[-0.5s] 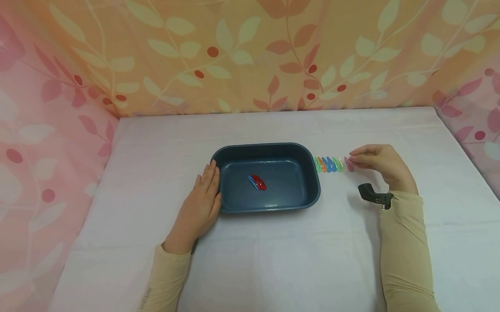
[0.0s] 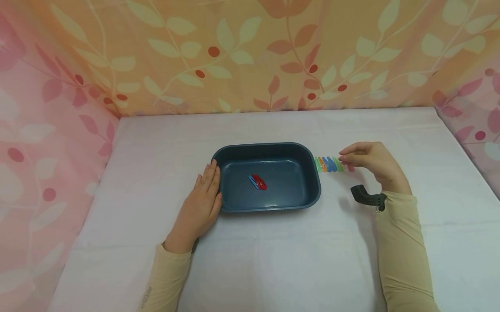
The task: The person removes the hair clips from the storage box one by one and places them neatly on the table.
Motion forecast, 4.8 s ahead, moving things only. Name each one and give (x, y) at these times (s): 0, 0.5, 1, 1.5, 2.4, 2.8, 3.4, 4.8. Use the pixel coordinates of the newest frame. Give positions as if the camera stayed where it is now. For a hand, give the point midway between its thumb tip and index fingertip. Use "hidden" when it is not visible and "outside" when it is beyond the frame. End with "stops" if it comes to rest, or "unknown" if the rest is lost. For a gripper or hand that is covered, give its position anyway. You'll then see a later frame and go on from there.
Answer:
right hand: (342, 155) (333, 156) (320, 161) (311, 164) (281, 168) (269, 168) (261, 170) (261, 182)

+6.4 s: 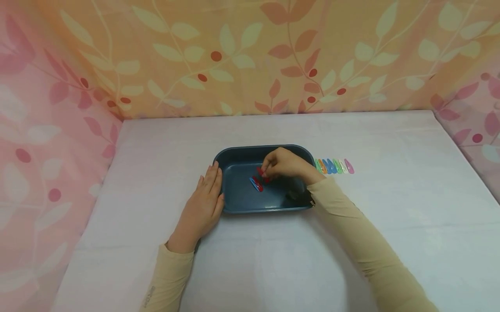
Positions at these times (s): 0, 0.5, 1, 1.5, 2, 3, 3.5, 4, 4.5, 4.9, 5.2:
red hair clip: (263, 175) (268, 169) (277, 164) (285, 164) (293, 163) (308, 159) (312, 157) (316, 156) (321, 155) (324, 155) (326, 156)
right hand: (263, 175) (266, 170) (276, 166) (285, 166) (293, 165) (308, 160) (312, 159) (317, 158) (322, 156) (325, 156) (326, 157)

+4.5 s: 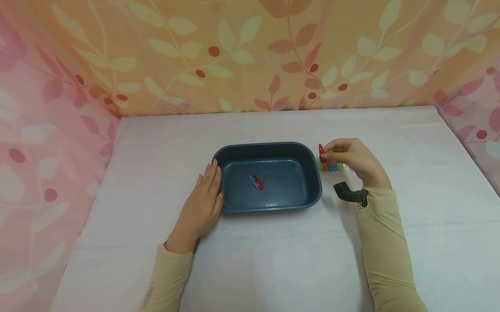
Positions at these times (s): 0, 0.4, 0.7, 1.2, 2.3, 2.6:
red hair clip: (322, 153) (325, 153) (327, 154) (333, 152) (347, 154) hidden
right hand: (322, 154) (326, 154) (327, 155) (333, 154) (348, 156) unknown

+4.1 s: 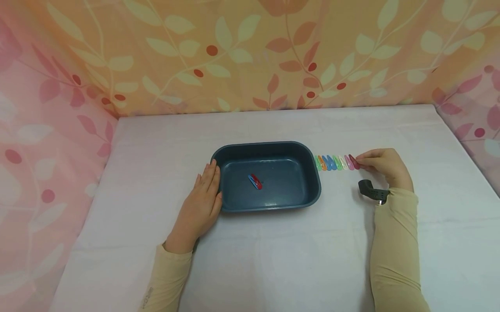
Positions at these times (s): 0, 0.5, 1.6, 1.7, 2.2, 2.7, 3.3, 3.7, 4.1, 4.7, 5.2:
right hand: (358, 160) (358, 161) (342, 150) (340, 150) (332, 151) (319, 156) (295, 162) (283, 166) (272, 167) (259, 172) (257, 179)

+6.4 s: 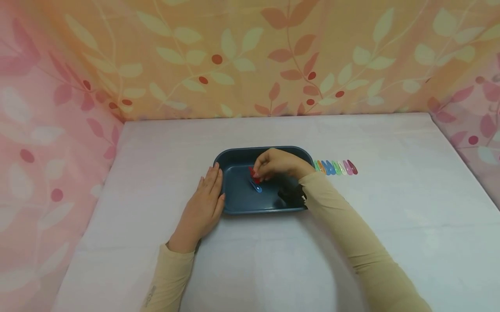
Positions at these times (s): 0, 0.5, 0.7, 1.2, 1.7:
red hair clip: (255, 175) (256, 169) (260, 169) (271, 169) (283, 171)
right hand: (254, 176) (256, 170) (259, 169) (271, 170) (283, 172)

